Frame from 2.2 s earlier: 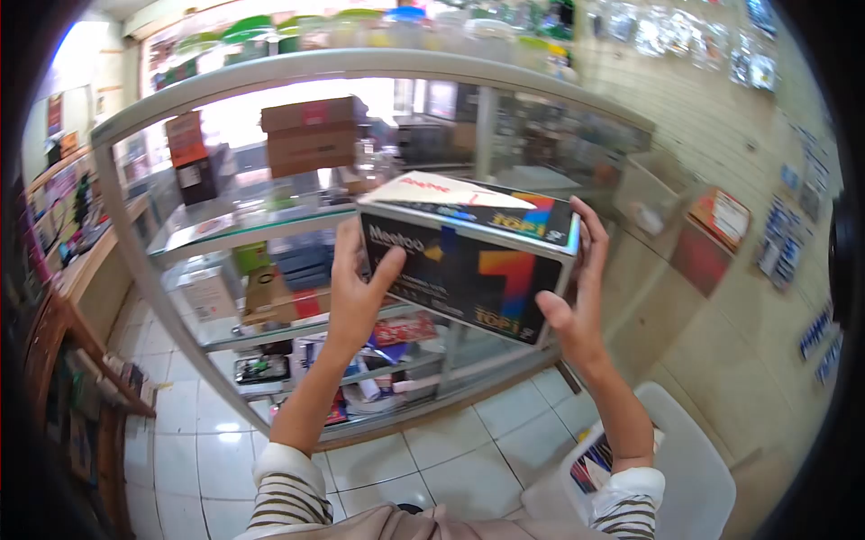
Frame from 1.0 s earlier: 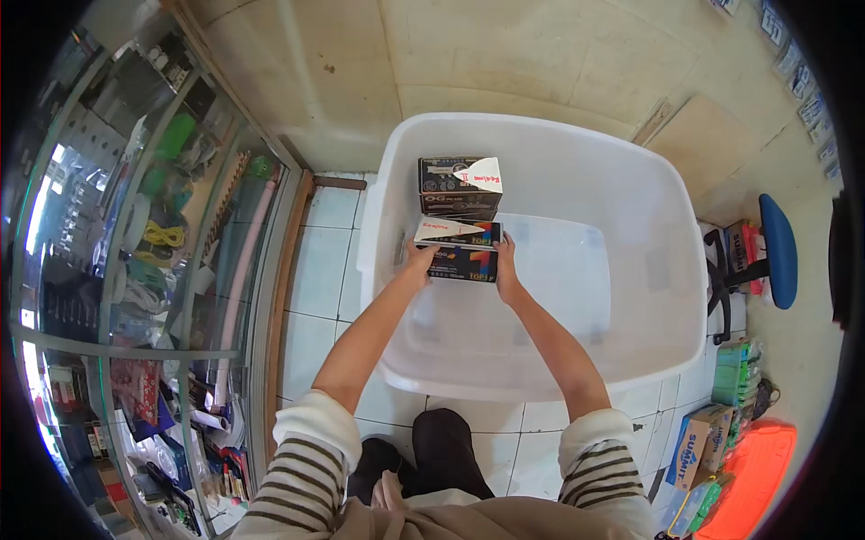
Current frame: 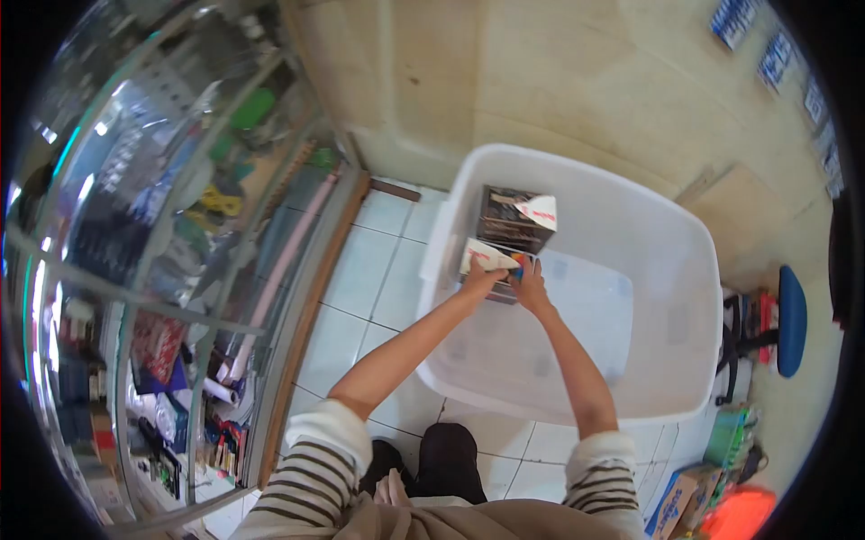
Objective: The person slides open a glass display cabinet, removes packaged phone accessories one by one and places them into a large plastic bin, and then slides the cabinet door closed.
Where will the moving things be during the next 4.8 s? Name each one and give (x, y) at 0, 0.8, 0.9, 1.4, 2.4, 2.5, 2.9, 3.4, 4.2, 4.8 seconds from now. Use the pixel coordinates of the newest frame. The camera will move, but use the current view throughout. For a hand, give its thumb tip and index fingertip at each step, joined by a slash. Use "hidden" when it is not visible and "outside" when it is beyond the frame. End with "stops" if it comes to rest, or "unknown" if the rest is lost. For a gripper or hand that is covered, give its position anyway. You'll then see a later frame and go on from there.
small flat white package: hidden hidden hidden hidden (488, 245) (513, 267) (499, 269) (497, 264) hidden hidden

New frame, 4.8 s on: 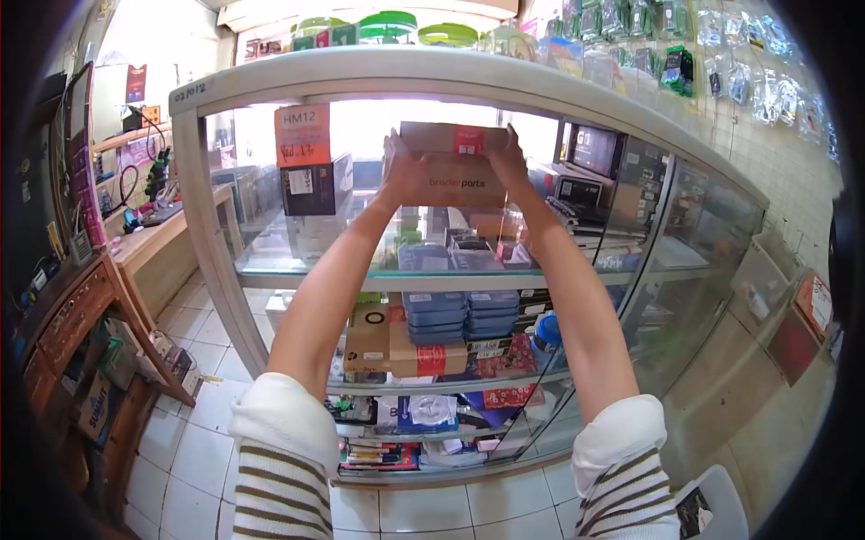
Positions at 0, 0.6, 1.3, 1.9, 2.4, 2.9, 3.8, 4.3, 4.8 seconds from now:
cardboard parcel with red tape and shipping label: (454, 139) (449, 140) (718, 374) (727, 514) (671, 532) (672, 530) hidden hidden hidden
left hand: (429, 156)/(394, 130) (419, 137)/(365, 117) (646, 442)/(584, 395) (703, 519)/(707, 497) (653, 534)/(645, 514) (653, 534)/(646, 515) (595, 427)/(582, 365) (436, 176)/(404, 145) (428, 181)/(395, 159)
right hand: (485, 146)/(513, 125) (494, 167)/(520, 129) (751, 417)/(767, 382) unknown

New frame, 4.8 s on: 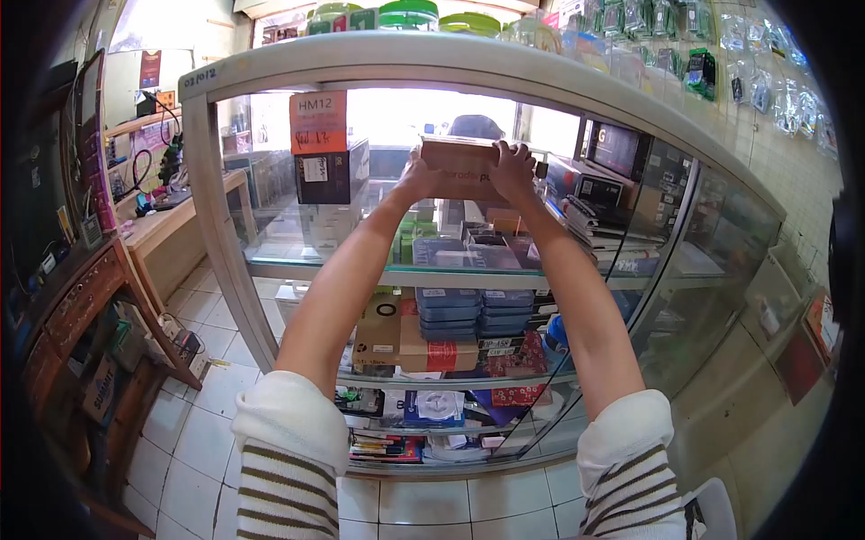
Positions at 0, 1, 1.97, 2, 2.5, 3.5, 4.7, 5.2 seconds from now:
brown braderparts cardboard box: (462, 169) (453, 179) (496, 243) (503, 248) (716, 400) outside outside outside
left hand: (446, 173)/(412, 149) (417, 138)/(372, 152) (444, 258)/(383, 213) (450, 276)/(382, 225) (671, 501)/(614, 415) outside outside outside
right hand: (485, 164)/(498, 143) (493, 151)/(527, 159) (579, 219)/(607, 215) (590, 229)/(615, 221) (762, 447)/(783, 409) unknown

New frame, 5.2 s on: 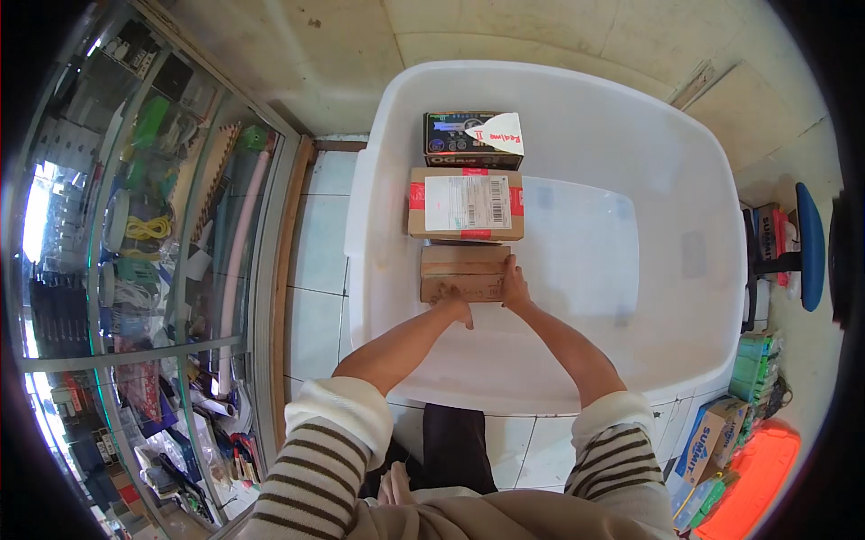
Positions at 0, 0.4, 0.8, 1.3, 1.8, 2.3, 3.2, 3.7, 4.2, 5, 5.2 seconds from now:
small clear bottle with dark cap: hidden hidden hidden hidden hidden hidden (444, 277) (445, 251) hidden hidden hidden
left hand: (468, 327)/(451, 285) (468, 320)/(468, 277) outside/(126, 530) unknown
right hand: (499, 282)/(507, 255) (475, 293)/(477, 264) (177, 517)/(147, 478) unknown

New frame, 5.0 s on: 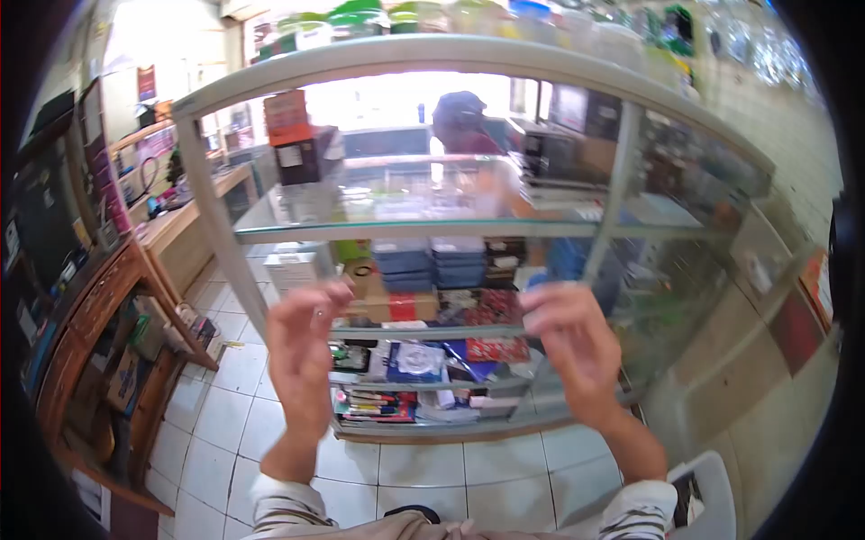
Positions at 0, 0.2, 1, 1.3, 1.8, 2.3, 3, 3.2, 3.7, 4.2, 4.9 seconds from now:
orange HM12 box: (286, 116) (286, 116) (287, 117) (286, 122) (286, 153) (510, 322) (701, 508) (670, 535) outside (610, 537) (618, 539)
left hand: (329, 354)/(320, 292) (269, 166)/(263, 140) (282, 134)/(269, 128) (275, 126)/(265, 131) (244, 174)/(253, 173) (423, 271)/(432, 236) (670, 512)/(683, 478) (656, 527)/(667, 504) outside/(597, 518) (602, 538)/(607, 508) (653, 507)/(655, 485)
right hand: (546, 332)/(534, 321) (374, 145)/(373, 128) (290, 143)/(296, 86) (295, 149)/(294, 85) (323, 208)/(302, 117) (564, 410)/(635, 334) (710, 536)/(707, 535) outside outside outside (659, 512)/(665, 509)

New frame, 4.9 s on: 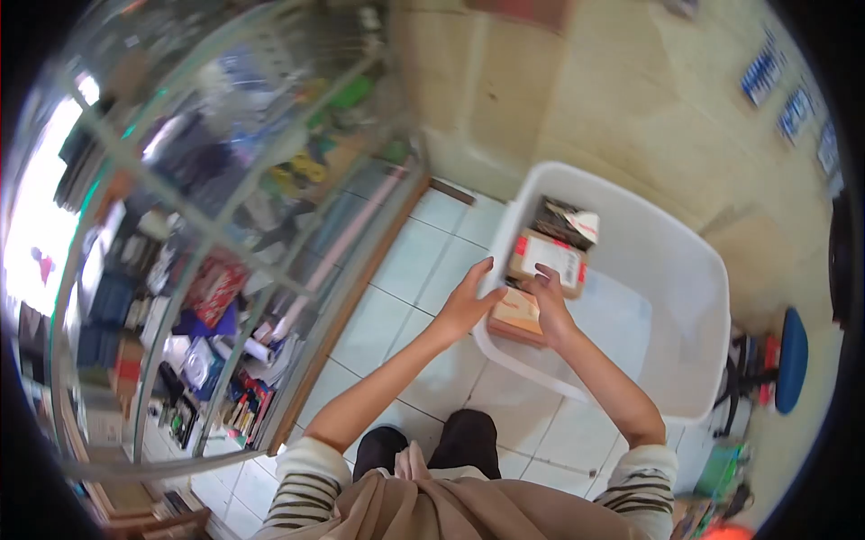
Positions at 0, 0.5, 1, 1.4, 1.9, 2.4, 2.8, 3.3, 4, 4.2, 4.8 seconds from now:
black OG box: hidden hidden hidden hidden hidden hidden (319, 261) (569, 281) (537, 297) (537, 297) (526, 299)

